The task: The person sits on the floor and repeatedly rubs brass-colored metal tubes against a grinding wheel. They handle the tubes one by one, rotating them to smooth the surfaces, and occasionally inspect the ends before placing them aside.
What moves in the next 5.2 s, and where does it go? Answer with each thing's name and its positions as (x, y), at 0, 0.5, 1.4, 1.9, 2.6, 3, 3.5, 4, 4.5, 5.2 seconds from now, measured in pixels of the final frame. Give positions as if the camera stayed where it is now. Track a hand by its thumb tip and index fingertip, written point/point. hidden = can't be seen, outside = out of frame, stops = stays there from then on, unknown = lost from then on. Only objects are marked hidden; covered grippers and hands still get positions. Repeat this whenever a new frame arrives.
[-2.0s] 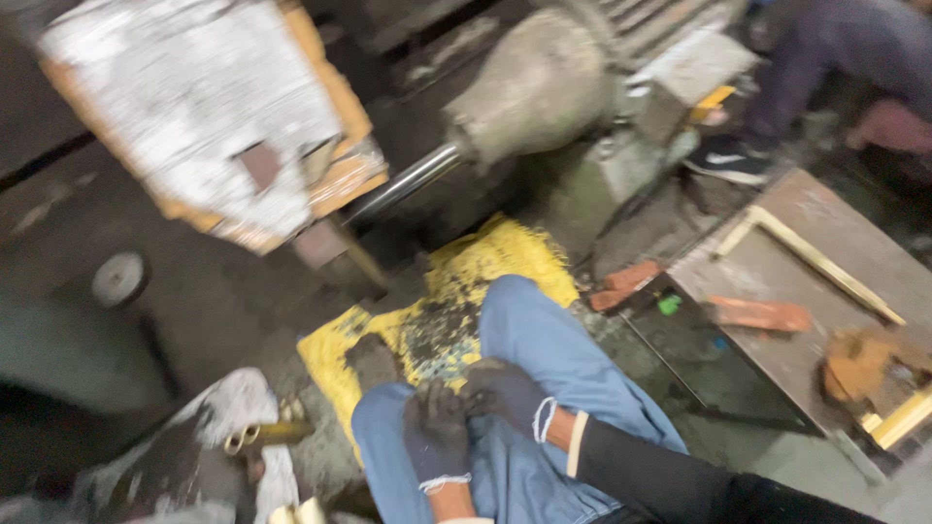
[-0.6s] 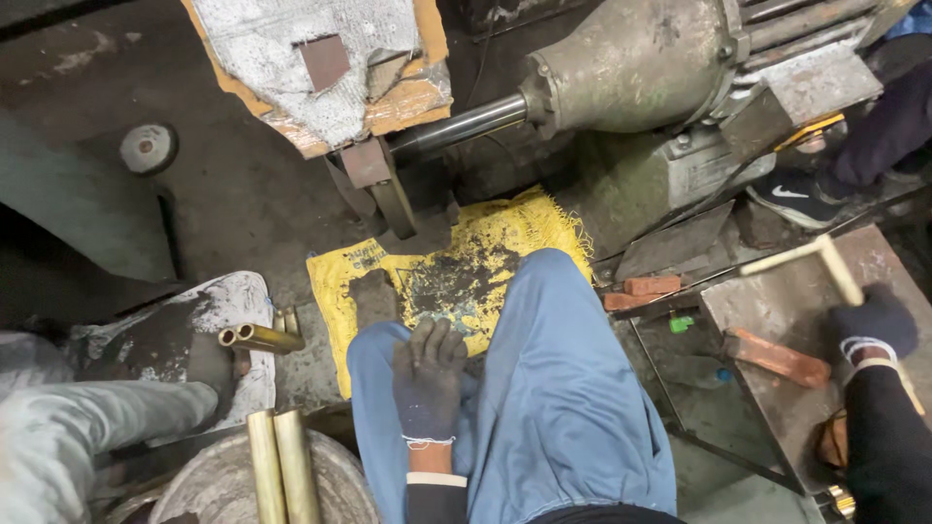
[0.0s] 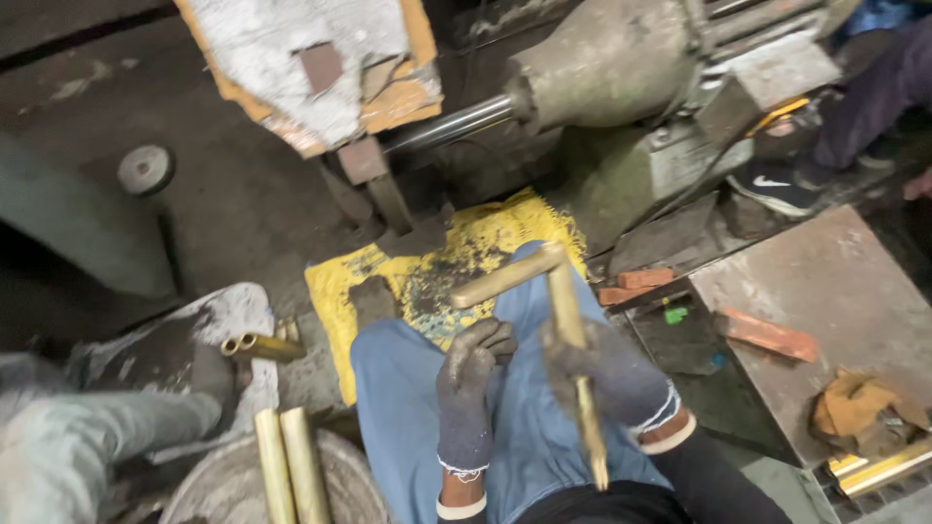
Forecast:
L-shaped brass tube handle: (571, 332) (493, 402) (546, 356) (522, 360) (471, 351) (494, 370) (460, 377) (374, 374) (378, 303) (385, 298)
left hand: (483, 350)/(493, 327) (433, 362)/(443, 333) (453, 402)/(452, 379) (479, 385)/(480, 368) (299, 312)/(307, 318) (214, 349)/(225, 362) (236, 345)/(248, 355) (298, 369)/(331, 366) (344, 305)/(351, 303) (364, 301)/(365, 303)
right hand: (552, 353)/(545, 347) (493, 390)/(473, 412) (513, 380)/(504, 357) (512, 377)/(527, 363) (465, 437)/(461, 401) (434, 477)/(439, 427) (455, 457)/(441, 439) (456, 405)/(444, 378) (421, 282)/(426, 271) (422, 275)/(429, 263)

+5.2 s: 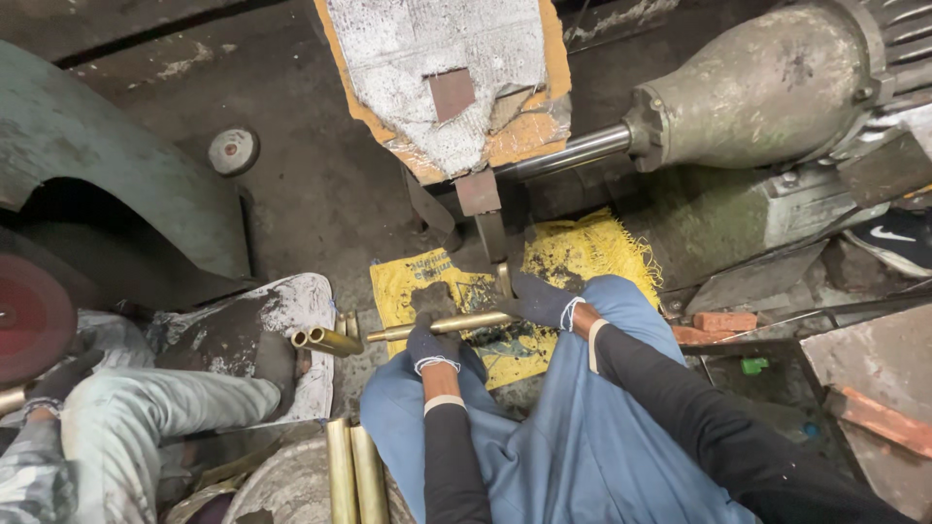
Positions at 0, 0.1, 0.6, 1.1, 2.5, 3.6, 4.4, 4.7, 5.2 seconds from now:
L-shaped brass tube handle: (457, 322) (455, 322) (449, 327) (514, 381) (501, 317) (511, 323) (483, 346) (449, 341) (446, 325)
left hand: (426, 311)/(427, 314) (424, 308)/(425, 313) (294, 336)/(303, 346) (288, 334)/(298, 348) (497, 280)/(497, 276) (301, 318)/(309, 326) (540, 345)/(534, 311) (524, 328)/(519, 307) (505, 286)/(497, 278)
right hand: (500, 305)/(506, 290) (496, 305)/(505, 290) (492, 299)/(493, 305) (516, 331)/(514, 335) (502, 298)/(500, 278) (503, 283)/(508, 270) (540, 356)/(534, 323) (504, 336)/(493, 312) (500, 300)/(491, 282)

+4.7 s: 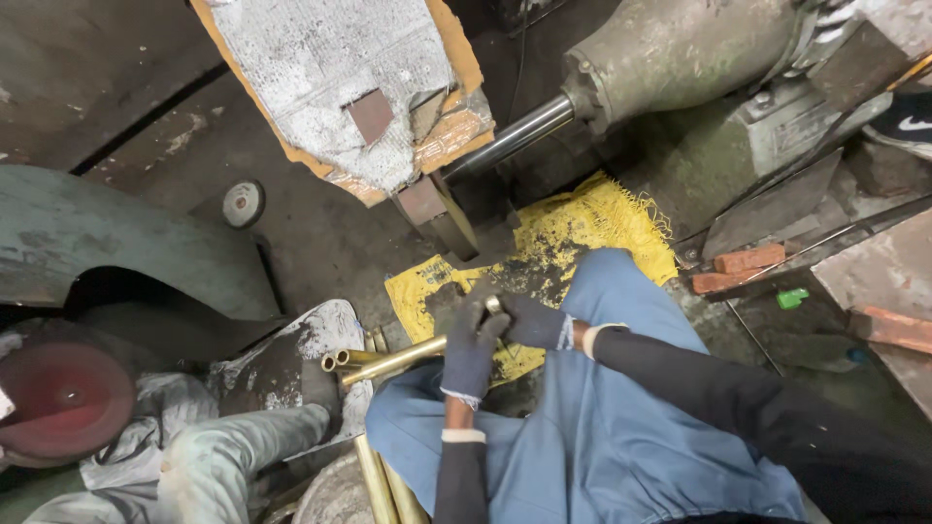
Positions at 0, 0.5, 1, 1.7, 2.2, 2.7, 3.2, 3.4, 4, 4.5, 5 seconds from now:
L-shaped brass tube handle: (441, 345) (445, 329) (446, 337) (456, 333) (451, 410) (456, 443) (446, 390) (417, 362) (440, 303) (437, 300) (434, 321)
orange polishing compound bar: (896, 329) (896, 329) (896, 329) (896, 329) (896, 329) (896, 329) (896, 329) (896, 329) (774, 260) (510, 299) (801, 269)
left hand: (503, 320)/(496, 301) (490, 282)/(484, 275) (485, 275)/(485, 280) (494, 269)/(488, 268) (428, 452)/(432, 427) (346, 379)/(361, 369) (333, 369)/(344, 377) (321, 373)/(332, 385) (318, 367)/(329, 376) (314, 365)/(325, 370) (319, 371)/(325, 384)
right hand: (497, 330)/(484, 309) (492, 296)/(480, 280) (486, 302)/(484, 302) (493, 307)/(483, 300) (506, 428)/(507, 403) (528, 520)/(538, 518) (602, 408)/(584, 357) (817, 296)/(839, 254) (721, 263)/(733, 246) (484, 291)/(484, 296) (766, 275)/(766, 271)

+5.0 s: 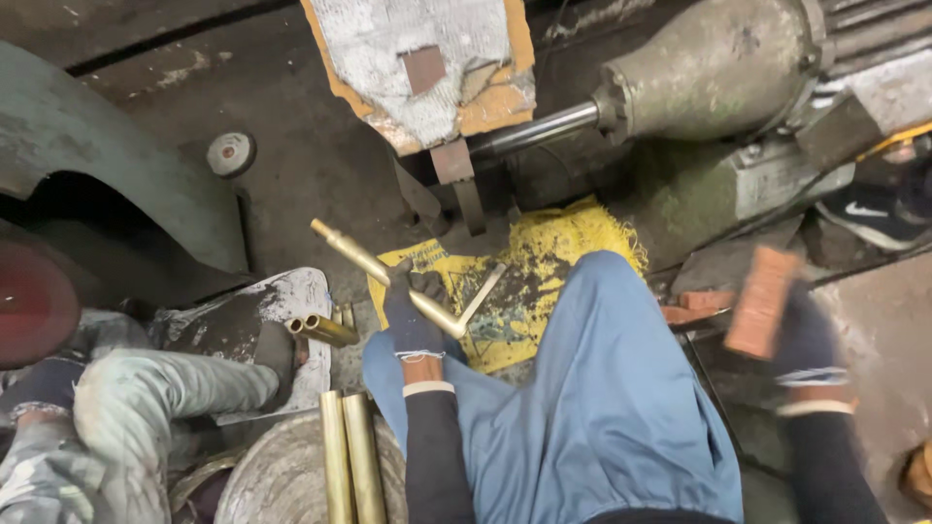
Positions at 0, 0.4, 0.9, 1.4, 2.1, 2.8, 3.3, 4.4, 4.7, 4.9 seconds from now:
L-shaped brass tube handle: (415, 297) (430, 343) (402, 299) (422, 271) (439, 255) (472, 265) (596, 373) (526, 281) (520, 282) (512, 284)
orange polishing compound bar: (762, 301) (860, 378) stops
left hand: (288, 325)/(292, 339) (397, 312)/(424, 314) (383, 272)/(389, 279) (428, 253)/(424, 263) (430, 243)/(437, 250) (451, 252)/(454, 251) (489, 355)/(486, 323) (484, 251)/(488, 244) (465, 250)/(467, 243) (455, 260)/(459, 254)
right hand: (738, 293)/(736, 293) (679, 316)/(678, 287) (473, 273)/(462, 278) (482, 242)/(489, 255) (500, 234)/(493, 239) (532, 235)/(517, 242) (603, 333)/(579, 350) (529, 246)/(515, 251) (516, 239)/(505, 249) (505, 243)/(493, 252)

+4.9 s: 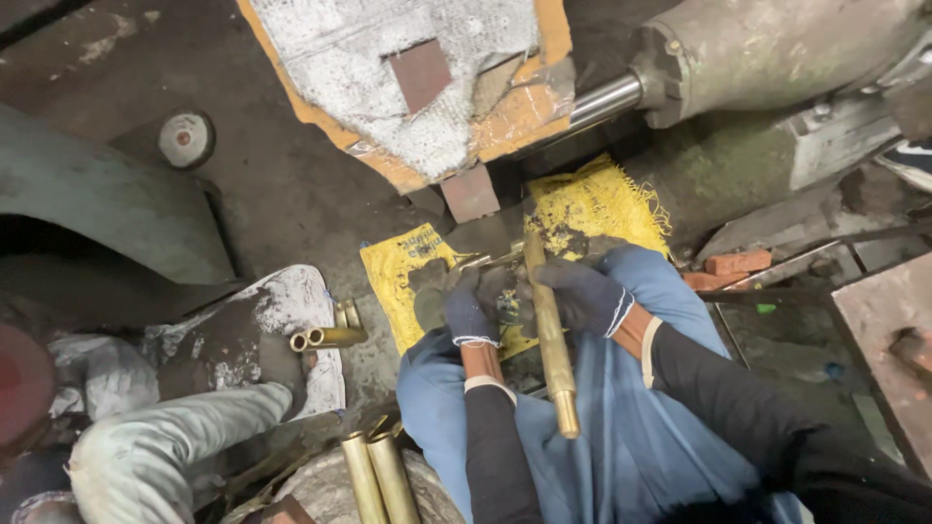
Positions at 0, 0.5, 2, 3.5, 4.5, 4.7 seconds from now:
L-shaped brass tube handle: (546, 306) (532, 311) (498, 384) (466, 299) outside outside
left hand: (472, 270)/(475, 261) (456, 282)/(455, 273) (457, 408)/(451, 394) (315, 318)/(323, 322) outside outside
right hand: (541, 272)/(524, 278) (520, 273)/(505, 282) (537, 262)/(498, 276) (506, 237)/(488, 245) (643, 444)/(587, 436) (640, 442)/(585, 435)

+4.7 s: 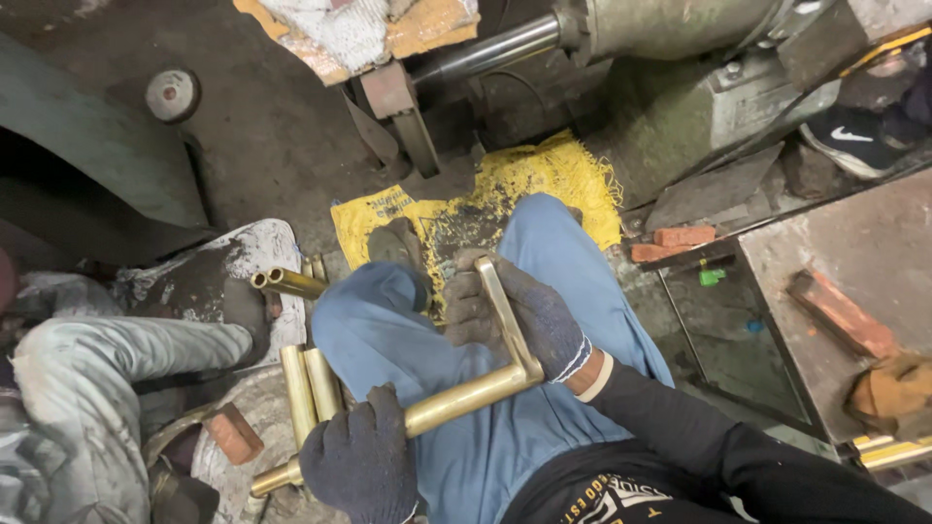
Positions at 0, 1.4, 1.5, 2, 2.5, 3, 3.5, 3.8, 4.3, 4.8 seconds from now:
L-shaped brass tube handle: (444, 405) (448, 216) (459, 232) (440, 281) (436, 216) (425, 210) (432, 218) (433, 271) (454, 302) (445, 204)
orange polishing compound bar: (845, 314) hidden hidden hidden (722, 216) (469, 224) (632, 201) (873, 327) (842, 319) (842, 319)
left hand: (387, 389)/(379, 392) (411, 228)/(415, 212) (443, 245)/(441, 215) (446, 281)/(435, 271) (449, 229)/(437, 222) (427, 202)/(432, 203) (443, 236)/(430, 223) (439, 279)/(422, 265) (458, 302)/(443, 289) (439, 197)/(440, 186)
right hand: (500, 259)/(460, 260) (490, 210)/(493, 192) (515, 218)/(514, 206) (742, 245)/(780, 230) (695, 194)/(674, 193) (438, 187)/(433, 198) (580, 192)/(579, 185) (780, 272)/(807, 282) (498, 331)/(493, 292) (437, 203)/(450, 190)

